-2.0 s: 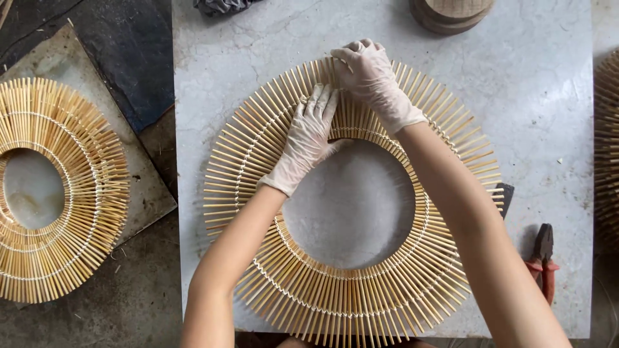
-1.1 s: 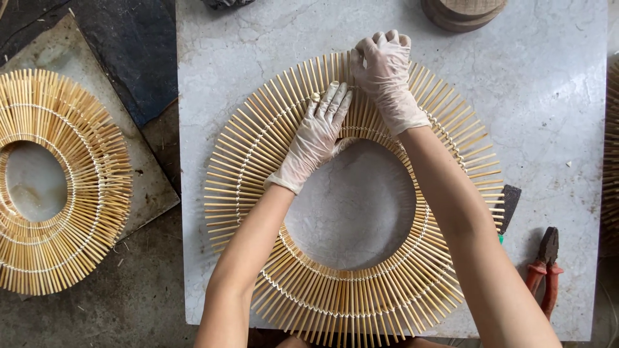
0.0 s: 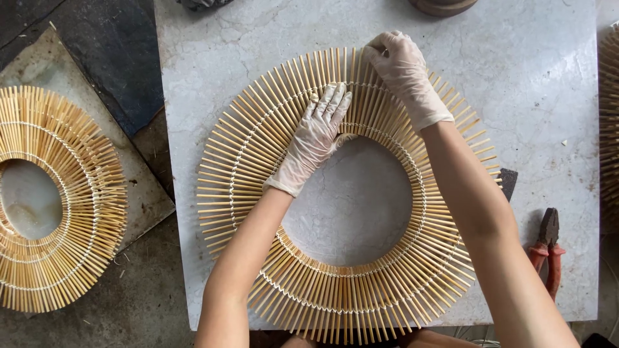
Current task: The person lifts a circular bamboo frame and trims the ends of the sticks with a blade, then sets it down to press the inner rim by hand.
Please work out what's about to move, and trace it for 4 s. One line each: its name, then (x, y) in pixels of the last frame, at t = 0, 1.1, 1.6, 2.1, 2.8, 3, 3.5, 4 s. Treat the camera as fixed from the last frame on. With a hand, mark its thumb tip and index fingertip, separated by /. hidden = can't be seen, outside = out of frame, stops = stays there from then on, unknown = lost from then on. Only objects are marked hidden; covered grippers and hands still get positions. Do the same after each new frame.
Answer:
left hand: (355, 138)/(347, 91) (371, 141)/(367, 90) (357, 133)/(344, 89) (354, 142)/(342, 94) (350, 143)/(343, 97) (355, 146)/(341, 94) (359, 139)/(345, 93) (366, 141)/(361, 95)
right hand: (366, 51)/(372, 47) (384, 57)/(386, 48) (376, 49)/(375, 31) (351, 54)/(348, 52) (353, 58)/(345, 53) (357, 58)/(354, 47) (366, 56)/(362, 51) (375, 58)/(374, 52)

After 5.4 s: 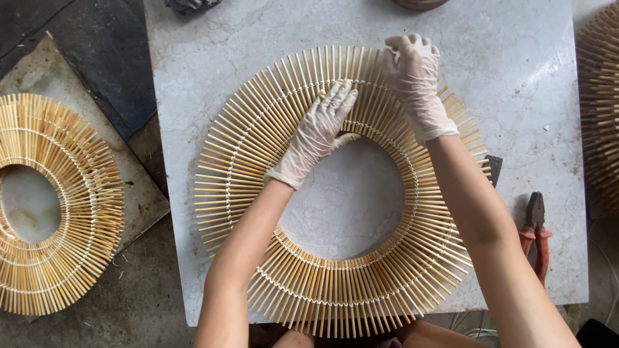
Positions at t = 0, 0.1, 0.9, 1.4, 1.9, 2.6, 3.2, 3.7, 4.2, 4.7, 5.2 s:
circular bamboo stick frame: (341, 194) (342, 194) (340, 196) (343, 193) (337, 190) (296, 178) (218, 286) (258, 266) (267, 261) (266, 286) (252, 335)
green-handled knife: (493, 175) (493, 175) (493, 175) (493, 175) (493, 175) (493, 175) (366, 268) outside (401, 321) (407, 337) (400, 334)
left hand: (359, 138)/(353, 89) (358, 139)/(352, 89) (338, 137)/(313, 89) (341, 132)/(326, 87) (324, 136)/(338, 132) (153, 115)/(262, 85) (192, 299)/(221, 239) (229, 275)/(267, 251) (236, 283)/(269, 214) (222, 336)/(287, 227) outside/(268, 246)
right hand: (388, 49)/(389, 43) (379, 49)/(381, 38) (344, 51)/(343, 36) (332, 50)/(332, 47) (515, 58)/(511, 53) (493, 158)/(501, 141) outside outside outside outside outside

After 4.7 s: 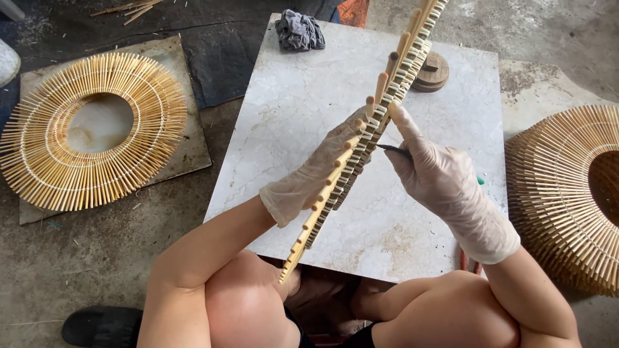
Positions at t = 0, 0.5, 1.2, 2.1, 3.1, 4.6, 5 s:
circular bamboo stick frame: (366, 133) (367, 134) (370, 130) (366, 130) (368, 128) (355, 121) (355, 118)
green-handled knife: (426, 160) (422, 162) (421, 167) (417, 164) (413, 168) (445, 153) (441, 136)
left hand: (362, 122)/(375, 121) (364, 121)/(381, 106) (367, 122)/(381, 107) (366, 115)/(381, 105) (364, 110)/(379, 103) (358, 107)/(367, 100) (358, 94)/(372, 82)
right hand: (389, 152)/(400, 102) (385, 157)/(397, 105) (386, 164)/(400, 107) (380, 163)/(390, 108) (377, 166)/(386, 109) (378, 130)/(392, 121) (393, 119)/(405, 113)

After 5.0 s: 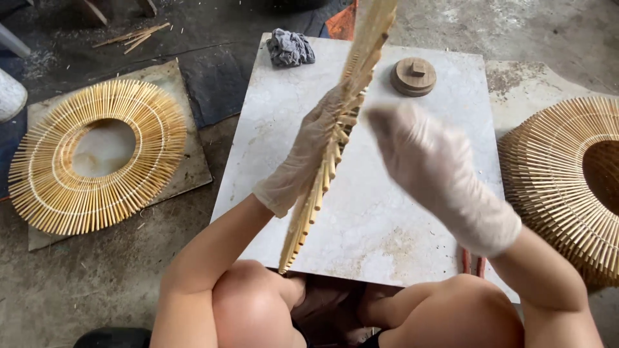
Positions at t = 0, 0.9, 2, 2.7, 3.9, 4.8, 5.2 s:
circular bamboo stick frame: (340, 126) (312, 178) (341, 190) (332, 207) (333, 206) (335, 210) (334, 203)
green-handled knife: (411, 135) (428, 198) stops
left hand: (340, 103)/(353, 91) (348, 190)/(345, 197) (325, 233)/(325, 218) (342, 172)/(340, 142) (336, 173)/(329, 140) (330, 176)/(333, 144) (341, 174)/(335, 143)
right hand: (367, 123)/(379, 117) (377, 198)/(373, 199) (379, 189)/(373, 170) (345, 131)/(348, 130) (342, 129)/(342, 122) (331, 131)/(332, 131) (368, 135)/(368, 132)

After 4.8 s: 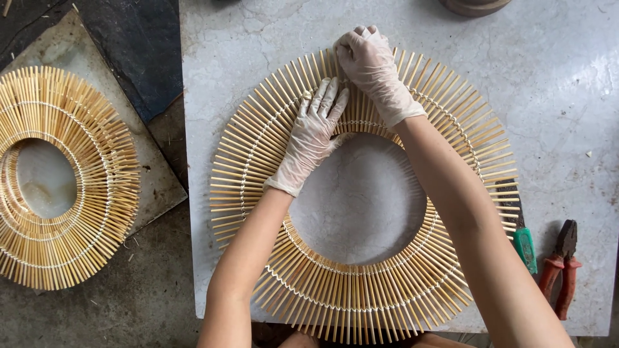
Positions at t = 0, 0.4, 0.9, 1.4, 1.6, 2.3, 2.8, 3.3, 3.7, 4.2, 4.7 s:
circular bamboo stick frame: (361, 197) (356, 197) (360, 197) (371, 190) (371, 191) (365, 195) (365, 195) (363, 196) (362, 194) (357, 194) (355, 193)
left hand: (349, 139)/(345, 88) (365, 140)/(348, 85) (375, 139)/(373, 88) (365, 130)/(345, 78) (363, 127)/(348, 78) (371, 136)/(360, 82) (375, 134)/(365, 83) (375, 134)/(372, 85) (378, 136)/(378, 87) (381, 140)/(383, 87) (385, 138)/(385, 86)
right hand: (341, 47)/(342, 45) (412, 39)/(413, 32) (394, 50)/(395, 48) (364, 39)/(359, 21) (352, 40)/(353, 35) (378, 43)/(382, 37) (390, 45)/(389, 35) (397, 44)/(400, 37) (403, 47)/(406, 39) (413, 56)/(415, 44) (420, 57)/(419, 50)

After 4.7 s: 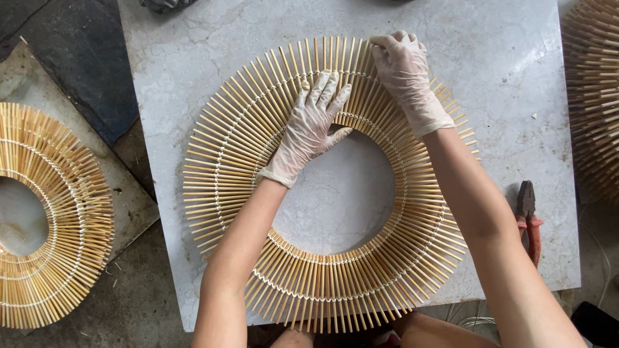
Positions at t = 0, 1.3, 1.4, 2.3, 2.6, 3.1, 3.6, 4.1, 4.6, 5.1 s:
circular bamboo stick frame: (332, 188) (328, 186) (327, 182) (324, 178) (326, 177) (332, 182) stops
left hand: (352, 131)/(345, 81) (355, 132)/(352, 83) (351, 127)/(344, 80) (357, 125)/(351, 74) (357, 124)/(352, 74) (324, 122)/(294, 83) (341, 126)/(323, 72) (343, 124)/(328, 75) (344, 124)/(327, 74) (348, 125)/(346, 78)
right hand: (376, 50)/(374, 43) (394, 53)/(396, 46) (399, 50)/(400, 38) (393, 43)/(396, 42) (399, 41)/(393, 40) (402, 33)/(399, 25) (342, 36)/(340, 30) (349, 37)/(345, 30) (353, 37)/(353, 31) (362, 38)/(358, 32)

